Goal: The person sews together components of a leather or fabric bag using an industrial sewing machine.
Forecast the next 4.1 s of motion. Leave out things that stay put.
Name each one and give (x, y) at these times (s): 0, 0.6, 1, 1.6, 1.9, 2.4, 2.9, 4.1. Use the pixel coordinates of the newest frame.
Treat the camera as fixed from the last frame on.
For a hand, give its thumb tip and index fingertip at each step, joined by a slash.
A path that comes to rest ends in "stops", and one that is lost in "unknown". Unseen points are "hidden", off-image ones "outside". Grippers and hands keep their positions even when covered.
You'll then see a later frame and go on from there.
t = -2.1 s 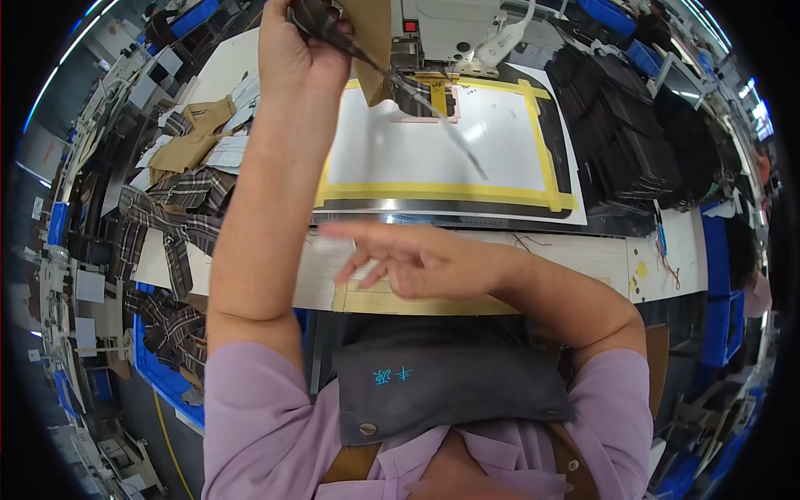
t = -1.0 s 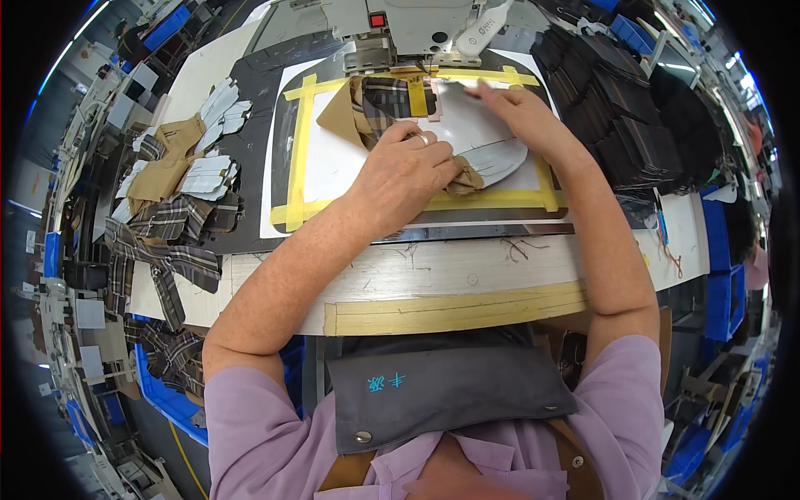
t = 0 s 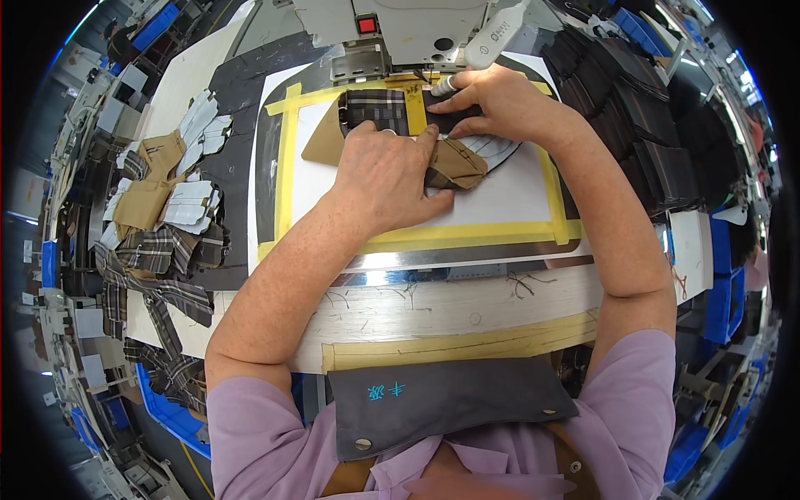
plaid zipper gusset with tan lining and dark end panel: (369, 122) (370, 121) (373, 119) (382, 98) (382, 95) (391, 88) (416, 115) (610, 348)
plaid zipper strip with tan lining: hidden hidden hidden hidden hidden hidden (184, 265) (105, 141)
left hand: (433, 196)/(424, 136) (439, 191)/(429, 130) (437, 186)/(432, 128) (431, 157)/(424, 118) (416, 167)/(425, 121) (251, 222)/(238, 188) (166, 228)/(154, 216) (95, 132)/(96, 137)
right hand: (457, 136)/(439, 109) (459, 131)/(438, 105) (451, 133)/(438, 106) (430, 102)/(423, 81) (429, 95)/(422, 74) (439, 94)/(434, 67) (484, 142)/(470, 96) (615, 353)/(626, 357)

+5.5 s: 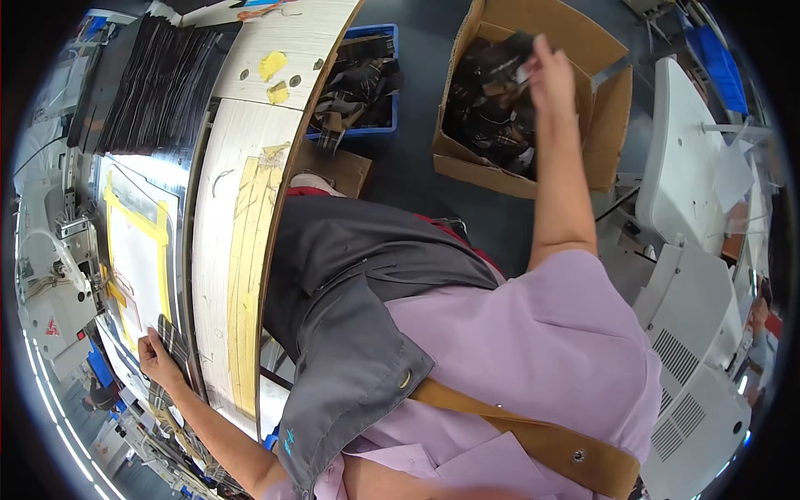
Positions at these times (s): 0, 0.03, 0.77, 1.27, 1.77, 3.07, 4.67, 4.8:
plaid zipper gusset with tan lining and dark end panel: (500, 69) (513, 62) (525, 56) (510, 83) hidden hidden hidden hidden
plaid zipper strip with tan lining: (169, 369) (168, 367) (167, 367) (169, 363) (169, 377) (134, 359) (134, 363) (140, 349)
left hand: (148, 327)/(158, 345) (148, 327)/(157, 345) (149, 323)/(159, 340) (150, 318)/(160, 335) (162, 321)/(169, 332) (131, 281)/(134, 291) (136, 295)/(133, 287) (136, 287)/(132, 279)
right hand: (527, 53)/(527, 56) (546, 44)/(542, 43) (554, 21)/(550, 23) (494, 115)/(498, 109) outside (140, 271)/(133, 265) (135, 278)/(129, 274) (101, 248)/(94, 233)

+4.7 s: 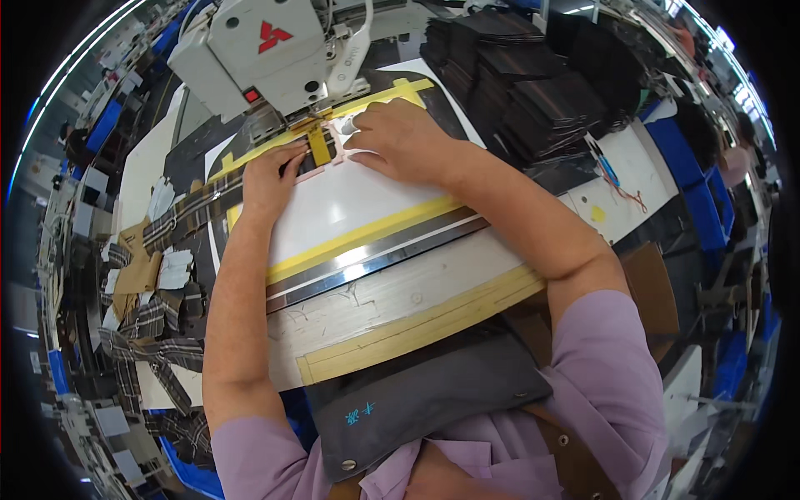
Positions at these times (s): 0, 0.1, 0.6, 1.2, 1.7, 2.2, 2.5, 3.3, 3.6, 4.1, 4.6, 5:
plaid zipper strip with tan lining: (225, 190) (232, 187) (204, 200) (212, 210) (220, 192) (230, 184) (230, 185) (227, 182) (223, 180) (225, 170) (214, 173) (229, 186)
dark fabric panel with pale backing: hidden hidden (499, 165) (343, 225) (372, 136) (372, 131) (372, 130) (372, 124) (364, 115) (343, 114) (353, 99) (365, 127)
left hand: (299, 157)/(302, 147) (307, 152)/(309, 143) (319, 144)/(320, 145) (432, 138)/(436, 154) (340, 155)/(327, 150) (340, 172)/(333, 143) (350, 178)/(341, 148) (358, 173)/(345, 144) (341, 166)/(316, 129) (325, 152)/(308, 126) (284, 136)/(266, 121) (290, 174)/(266, 153)
right hand: (357, 159)/(357, 148) (431, 122)/(441, 107) (567, 80)/(577, 86) (457, 131)/(449, 120) (391, 154)/(354, 140) (373, 130)/(347, 132) (373, 129)/(346, 132) (382, 121)/(351, 125) (365, 109)/(346, 115) (343, 102)/(335, 102) (365, 98)/(343, 101) (384, 129)/(350, 131)

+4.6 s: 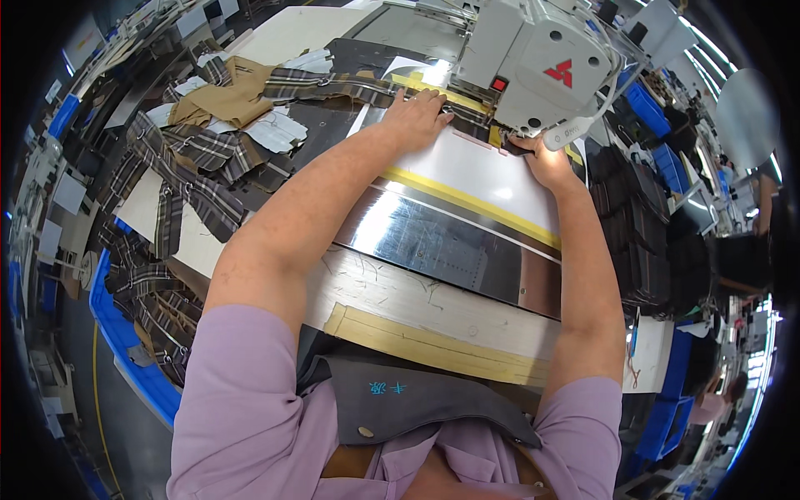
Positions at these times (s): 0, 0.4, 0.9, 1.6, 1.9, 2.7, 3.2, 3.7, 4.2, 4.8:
plaid zipper strip with tan lining: (369, 91) (373, 114) (366, 47) (349, 151) (347, 139) (379, 114) (377, 114) (370, 121) (361, 113) (408, 58)
dark fabric panel with pale backing: (521, 145) (515, 173) (411, 36) (247, 88) (237, 88) (238, 90) (238, 90) (238, 90) (230, 95) (339, 65)
left hand: (452, 121)/(444, 96) (436, 154)/(425, 119) (423, 43)/(415, 47) (437, 174)/(445, 145) (456, 172)/(429, 168) (469, 143)/(446, 134) (469, 142)/(449, 130) (413, 123)/(401, 93) (325, 114)/(328, 81) (409, 20)/(397, 33)
right hand: (526, 151)/(510, 138) (524, 185)/(502, 165) (481, 243)/(493, 188) (457, 206)/(446, 213) (503, 212)/(510, 208) (496, 194)/(500, 178) (496, 192)/(500, 178) (495, 192)/(494, 178) (493, 192)/(496, 176) (432, 346)/(413, 310)

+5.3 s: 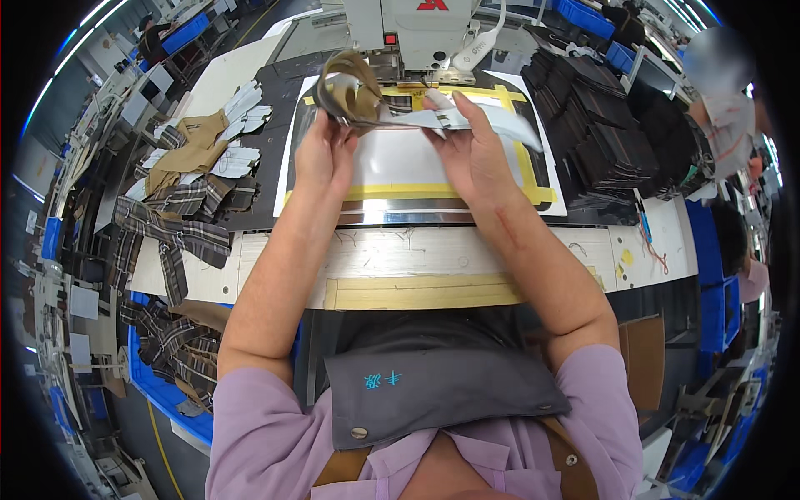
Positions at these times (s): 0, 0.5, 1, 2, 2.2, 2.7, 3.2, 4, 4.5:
plaid zipper strip with tan lining: (350, 94) (356, 118) (370, 119) (373, 121) (374, 120) (375, 122) (381, 117) (393, 107) (384, 99)
dark fabric panel with pale backing: (498, 124) (492, 120) (453, 105) (451, 98) (450, 97) (444, 102) (450, 111) (442, 100) (438, 94)
left hand: (312, 107)/(326, 101) (412, 160)/(421, 151) (461, 157)/(459, 147) (424, 154)/(429, 119) (426, 155)/(429, 121) (430, 158)/(430, 125) (426, 152)/(432, 121) (408, 125)/(403, 102) (401, 121)/(396, 89)
right hand: (460, 99)/(447, 91) (494, 87)/(496, 82) (466, 134)/(446, 105) (471, 123)/(444, 116) (470, 122)/(442, 114) (462, 120)/(439, 113) (450, 119)/(438, 113) (435, 101)/(428, 94) (440, 94)/(425, 85)

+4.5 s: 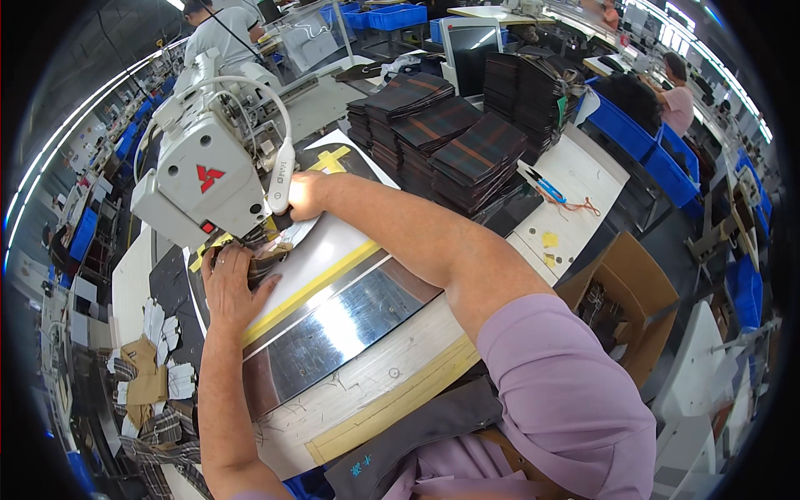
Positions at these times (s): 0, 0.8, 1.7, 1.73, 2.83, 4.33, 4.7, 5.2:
plaid zipper strip with tan lining: (250, 260) (250, 294) (608, 332) (611, 332) hidden hidden hidden hidden
dark fabric panel with pale backing: (288, 225) (301, 244) (639, 303) (639, 304) hidden hidden hidden hidden
left hand: (272, 276)/(249, 252) (220, 301)/(222, 273) (448, 391)/(446, 352) (444, 386)/(442, 350) (302, 379)/(290, 358) (261, 260)/(255, 262) (264, 253)/(257, 254) (271, 272)/(269, 260)
right hand: (293, 215)/(277, 215) (328, 233)/(303, 222) (653, 307)/(640, 289) (646, 308)/(636, 293) (588, 276)/(584, 265) (320, 261)/(307, 257) (307, 265)/(296, 250) (308, 263)/(302, 251)

